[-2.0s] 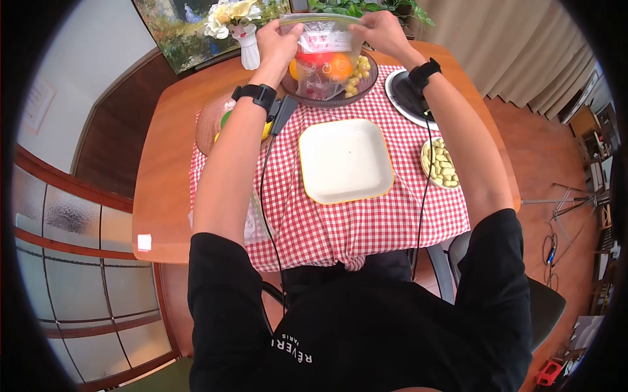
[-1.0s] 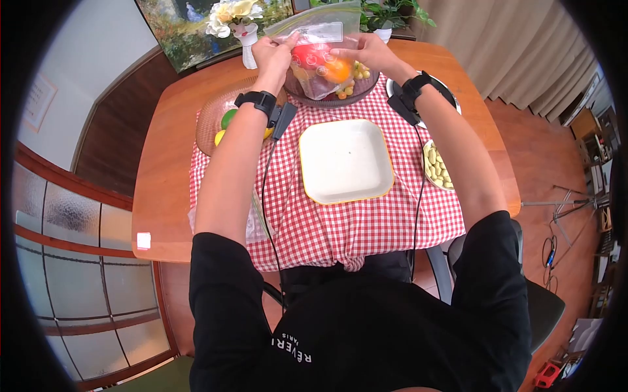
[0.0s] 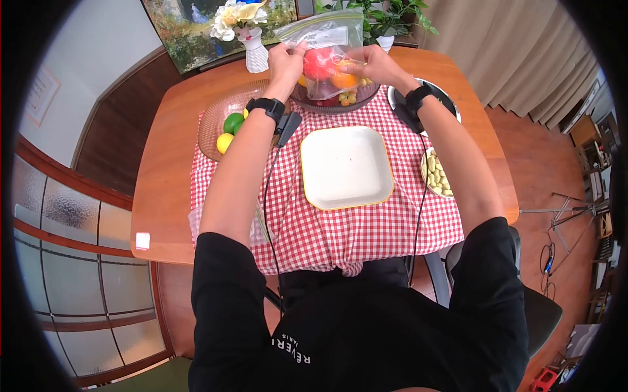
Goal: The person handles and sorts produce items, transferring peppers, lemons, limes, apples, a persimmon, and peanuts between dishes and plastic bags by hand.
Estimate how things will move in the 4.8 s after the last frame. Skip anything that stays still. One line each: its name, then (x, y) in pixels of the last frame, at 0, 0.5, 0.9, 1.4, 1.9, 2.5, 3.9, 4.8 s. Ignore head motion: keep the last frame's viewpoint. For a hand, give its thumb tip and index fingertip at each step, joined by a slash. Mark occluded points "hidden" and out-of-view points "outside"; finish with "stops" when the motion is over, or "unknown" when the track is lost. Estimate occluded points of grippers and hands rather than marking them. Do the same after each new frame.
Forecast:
clear zip bag with white label: (325, 53) (321, 51) (314, 44) (284, 36) (280, 42) (252, 42) (241, 194) (231, 204)
red apple: (319, 63) (321, 60) (317, 61) (301, 59) (305, 72) (297, 78) stops
large orange: (344, 74) (344, 74) (344, 74) (337, 68) (352, 87) stops
left hand: (304, 40)/(296, 48) (315, 50)/(304, 54) (299, 42)/(291, 50) (266, 38)/(264, 43) (260, 43)/(258, 45) (229, 45)/(229, 48) (245, 212)/(233, 192) (266, 242)/(270, 234)
right hand: (338, 68)/(339, 60) (341, 62)/(344, 56) (337, 69)/(346, 56) (345, 78)/(348, 50) (332, 80)/(333, 56) (338, 73)/(340, 54) (426, 129)/(422, 119) (262, 211)/(260, 204)

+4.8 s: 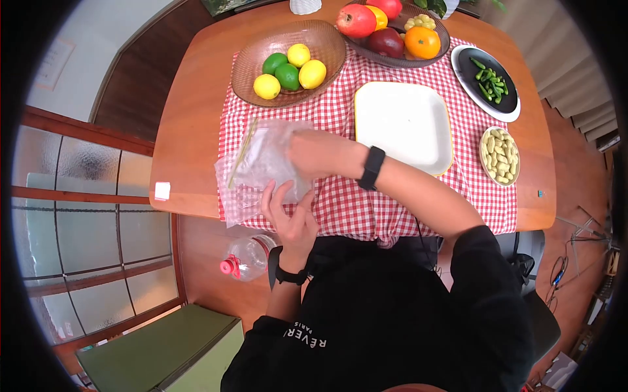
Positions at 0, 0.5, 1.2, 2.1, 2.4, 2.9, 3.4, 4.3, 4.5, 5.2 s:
small white bowl: (499, 156) (499, 156) (499, 156) (500, 156) (500, 156) (500, 135) (456, 122) (447, 120) stops
pile of peanuts in shells: (500, 156) (500, 156) (500, 156) (499, 156) (500, 156) (499, 134) (457, 121) (443, 120) stops
left hand: (304, 202)/(311, 194) (308, 192)/(307, 177) (335, 188)/(328, 168) (353, 94)/(335, 72) (352, 93)/(334, 71) (364, 95)/(354, 72) (367, 94)/(357, 72) stops
right hand: (303, 166)/(301, 157) (343, 149)/(316, 138) (491, 85)/(484, 77) (518, 177)/(515, 171) (515, 177)/(510, 169) (523, 155)/(518, 144) (486, 135)/(483, 121) (478, 130)/(475, 116) stops

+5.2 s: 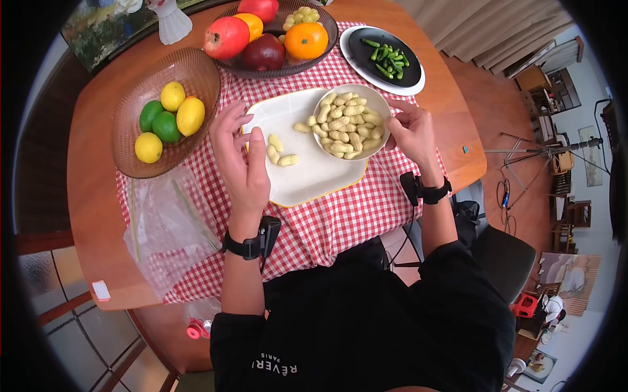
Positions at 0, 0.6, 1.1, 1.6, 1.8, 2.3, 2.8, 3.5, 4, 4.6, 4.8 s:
small white bowl: (351, 122) (351, 122) (349, 124) (350, 124) (350, 124) (350, 123) (348, 120) (336, 116) (334, 101) (415, 132) (418, 132)
pile of peanuts in shells: (346, 124) (346, 125) (345, 126) (346, 126) (346, 126) (346, 126) (342, 125) (313, 139) (310, 148) (311, 142) (311, 141)
right hand: (389, 120)/(381, 105) (388, 119)/(379, 105) (386, 119)/(379, 105) (387, 120)/(379, 106) (386, 119)/(381, 105) (383, 113)/(382, 99) (380, 111)/(376, 93) (360, 98)/(351, 81) (366, 102)/(341, 73) (444, 140)/(439, 133) (441, 141)/(437, 135)

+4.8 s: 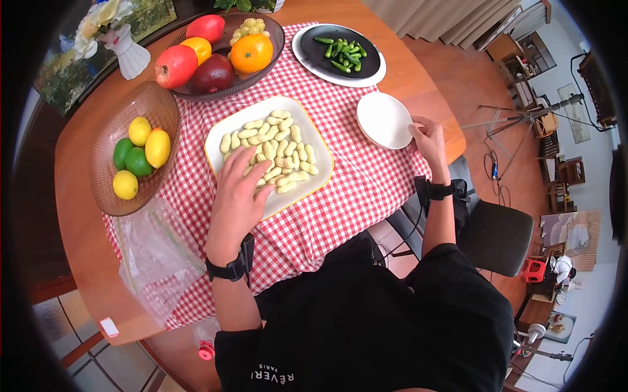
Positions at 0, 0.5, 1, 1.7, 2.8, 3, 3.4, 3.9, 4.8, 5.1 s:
left hand: (267, 189)/(266, 163) (267, 196)/(252, 137) (262, 184)/(262, 151) (255, 195)/(254, 159) (255, 177)/(260, 162) (252, 173)/(256, 159) (251, 173)/(253, 156) (254, 178)/(256, 168) (257, 186)/(262, 165) (255, 175)/(257, 161)
right hand: (411, 125)/(406, 120) (316, 158)/(297, 122) (293, 157)/(267, 142) (299, 167)/(286, 160) (282, 152)/(269, 146) (276, 153)/(267, 137) (279, 147)/(275, 134) (287, 150)/(281, 146) (284, 169)/(270, 159) (285, 154)/(275, 142)

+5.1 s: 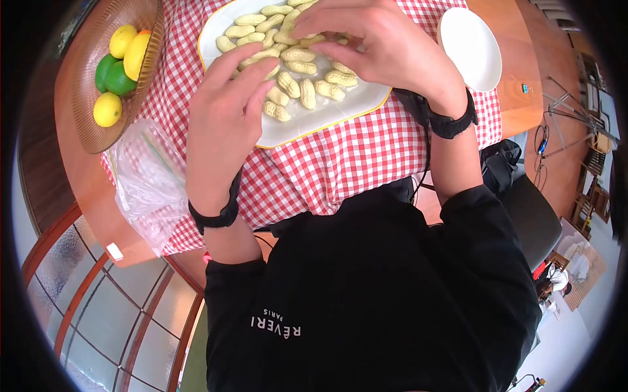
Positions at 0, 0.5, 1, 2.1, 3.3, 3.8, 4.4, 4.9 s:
pile of peanuts in shells: (289, 58) (293, 59) (292, 67) (281, 45) (283, 48) (281, 44) (285, 51) (281, 52)
left hand: (266, 84)/(271, 62) (273, 90)/(259, 38) (267, 88)/(272, 61) (270, 103)/(281, 72) (271, 106)/(281, 75) (271, 101)/(284, 83) (269, 93)/(277, 81) (275, 97)/(278, 85)
right hand: (319, 55)/(303, 35) (328, 65)/(305, 19) (320, 62)/(299, 48) (313, 78)/(290, 67) (327, 83)/(302, 66) (319, 66)/(308, 56) (325, 67)/(309, 60) (313, 101)/(301, 89)

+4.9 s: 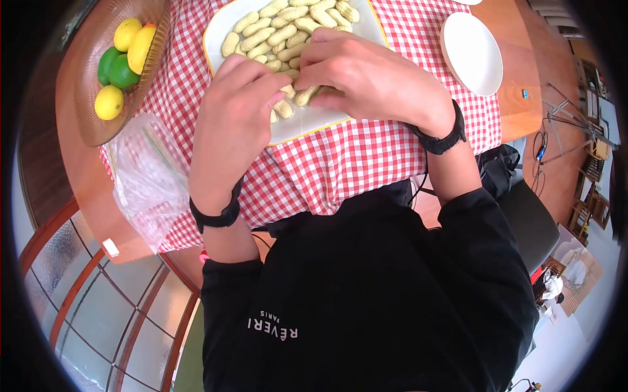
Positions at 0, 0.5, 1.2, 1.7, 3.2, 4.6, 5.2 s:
left hand: (279, 94)/(283, 83) (286, 97)/(277, 91) (282, 86)/(279, 71) (279, 83)/(284, 68) (263, 117)/(276, 96) (282, 103)/(279, 85) (276, 114)/(286, 89)
right hand: (317, 100)/(305, 87) (316, 77)/(308, 65) (302, 75)/(292, 60) (305, 75)/(286, 62) (333, 96)/(320, 88) (313, 90)/(297, 75) (322, 89)/(318, 67)

